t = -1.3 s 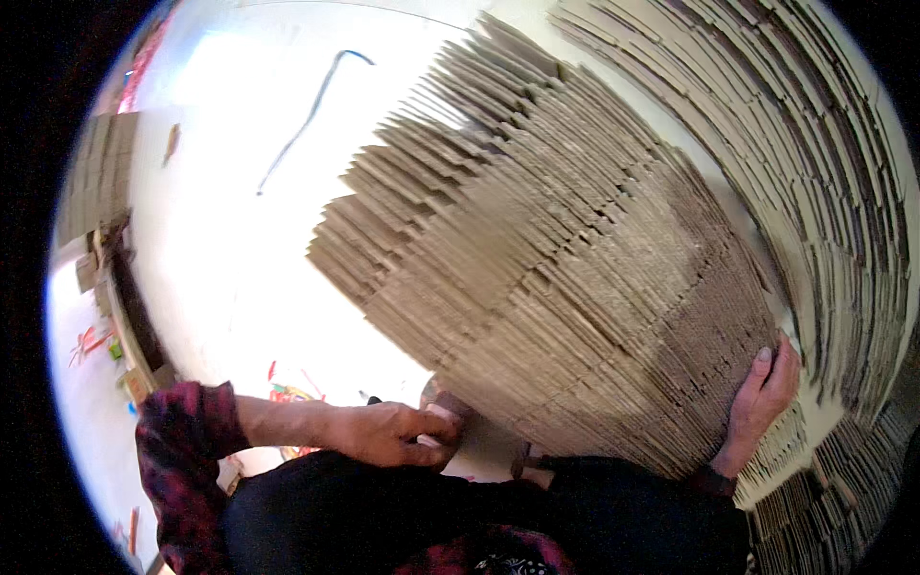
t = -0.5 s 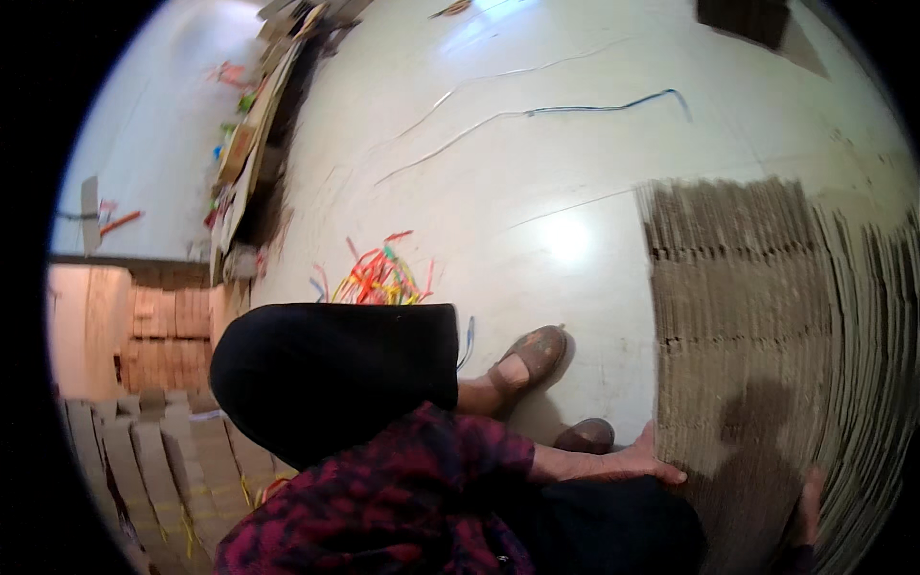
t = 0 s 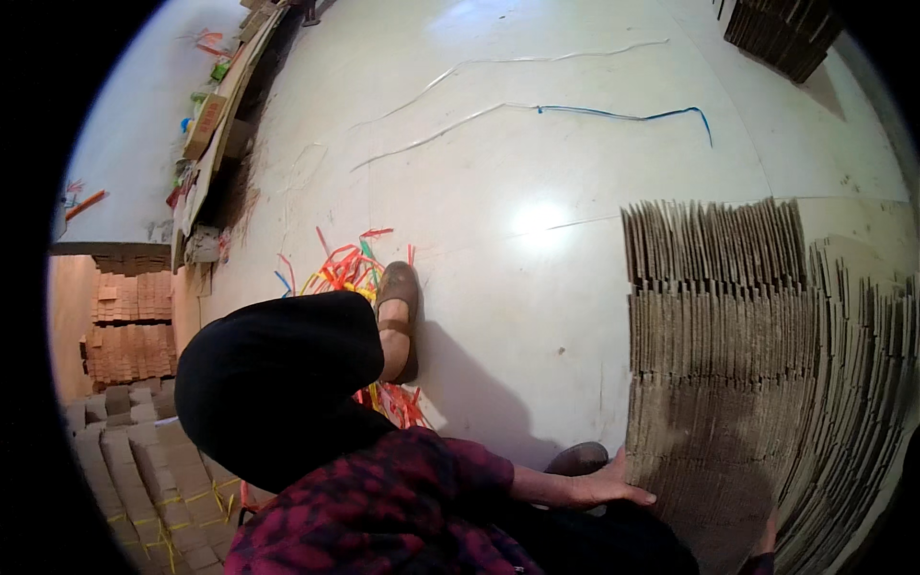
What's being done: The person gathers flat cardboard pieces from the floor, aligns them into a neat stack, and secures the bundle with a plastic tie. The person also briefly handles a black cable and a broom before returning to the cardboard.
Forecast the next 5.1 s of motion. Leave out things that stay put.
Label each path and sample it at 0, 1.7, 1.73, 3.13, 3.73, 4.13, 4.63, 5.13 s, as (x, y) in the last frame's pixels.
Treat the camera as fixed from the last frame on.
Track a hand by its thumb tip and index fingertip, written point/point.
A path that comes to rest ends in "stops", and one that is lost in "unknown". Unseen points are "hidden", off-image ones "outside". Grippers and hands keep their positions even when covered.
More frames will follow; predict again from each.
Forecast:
stack of flat cardboard pieces: (714, 381) (487, 94) (478, 88) (474, 103) (481, 93) (474, 106) stops
blue and white plastic tie: (540, 109) (540, 109) (540, 109) (577, 73) outside (464, 62) (494, 94) (467, 96)
left hand: (651, 500)/(649, 441) (409, 26)/(411, 16) (417, 16)/(417, 4) (474, 31)/(461, 10) (481, 30)/(480, 14) (419, 130)/(420, 134) (429, 143)/(430, 143) (429, 91)/(431, 94)
right hand: (786, 437)/(781, 430) (495, 1)/outside outside (569, 9)/(569, 8) outside (427, 45)/(428, 43) (423, 57)/(419, 52) (432, 69)/(426, 67)

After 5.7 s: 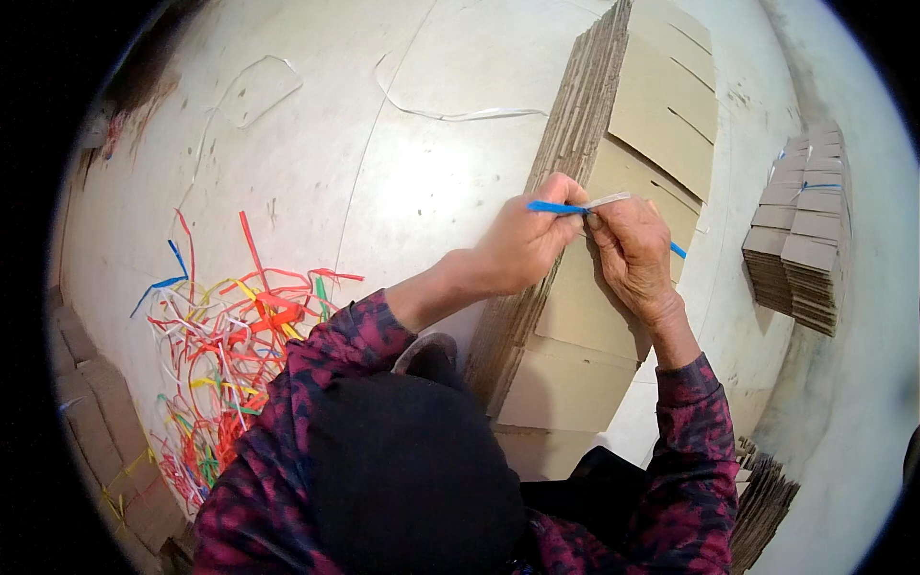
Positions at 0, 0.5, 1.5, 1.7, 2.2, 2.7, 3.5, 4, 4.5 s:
blue and white plastic tie: (572, 210) (579, 213) (582, 205) (563, 183) (593, 268) (590, 220) (592, 227) (581, 215) (583, 220)
left hand: (579, 211)/(574, 214) (588, 218)/(592, 217) (553, 189)/(551, 214) (555, 152)/(578, 185) (572, 205)/(539, 214) (542, 169)/(554, 195) (575, 216)/(574, 210) (570, 212)/(571, 210) (564, 211)/(568, 208)
right hand: (599, 224)/(595, 220) (608, 210)/(597, 196) (626, 176)/(615, 194) (618, 171)/(619, 190) (641, 232)/(649, 242) (618, 214)/(625, 225) (624, 182)/(612, 164) (603, 236)/(594, 229) (602, 233)/(597, 213)

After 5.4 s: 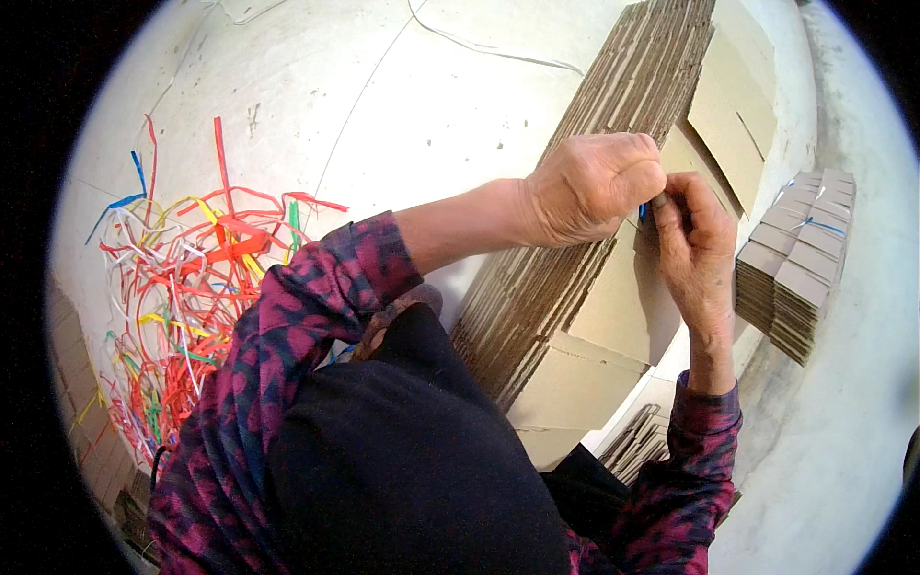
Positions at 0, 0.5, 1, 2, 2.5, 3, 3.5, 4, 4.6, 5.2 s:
white plastic tie: (496, 52) (496, 52) (496, 52) (496, 52) (496, 52) (622, 179) (603, 154) (664, 135) (635, 39) (636, 67)
left hand: (639, 188)/(649, 185) (635, 175)/(655, 163) (634, 185)/(647, 175) (620, 201)/(601, 214) (486, 89)/(494, 90) (732, 164)/(744, 120) (722, 159)/(747, 121) (731, 170)/(747, 126) (601, 38)/(602, 27) (538, 45)/(533, 40)
right hand: (659, 196)/(659, 194) (653, 197)/(651, 192) (660, 195)/(657, 192) (664, 198)/(669, 197) (744, 233)/(748, 217) (686, 232)/(690, 226) (682, 196)/(682, 194) (743, 140)/(745, 144) (723, 73)/(724, 74) (722, 77)/(724, 79)

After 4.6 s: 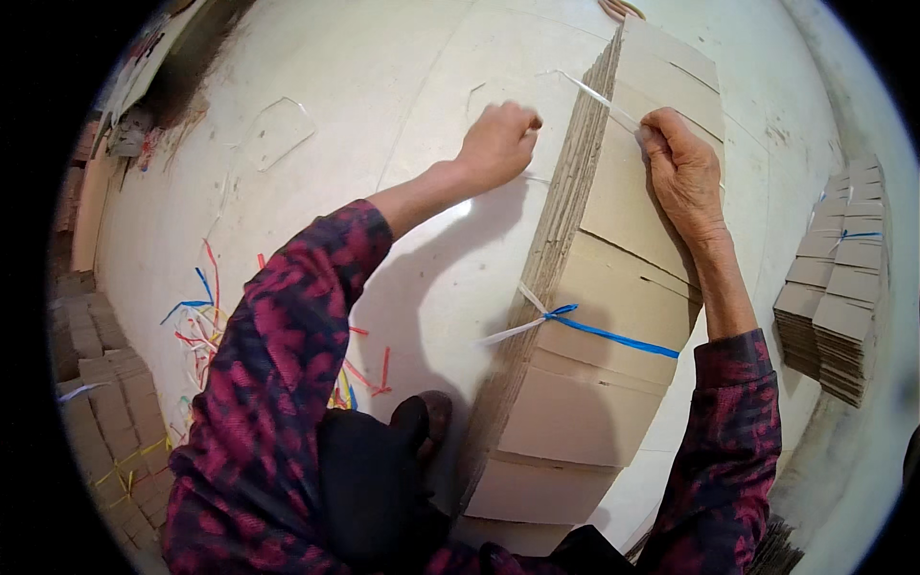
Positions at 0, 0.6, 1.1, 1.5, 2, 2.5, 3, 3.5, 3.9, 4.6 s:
white plastic tie: (611, 106) (623, 127) (610, 94) (634, 112) (639, 115) (635, 144) (635, 129) (632, 117) (632, 130) (648, 173)
left hand: (539, 140)/(540, 125) (505, 155)/(500, 151) (583, 100)/(596, 111) (616, 111)/(631, 109) (619, 107)/(628, 108) (615, 128)/(627, 121) (619, 112)/(626, 107) (592, 124)/(593, 120) (588, 137)/(586, 151) (596, 112)/(583, 136)
right hand: (650, 133)/(651, 133) (648, 140)/(651, 141) (648, 131)/(649, 133) (632, 126)/(628, 131) (623, 126)/(616, 130) (645, 115)/(629, 114) (642, 118)/(625, 122) (643, 122)/(638, 141) (676, 124)/(673, 143) (672, 180)/(680, 175)

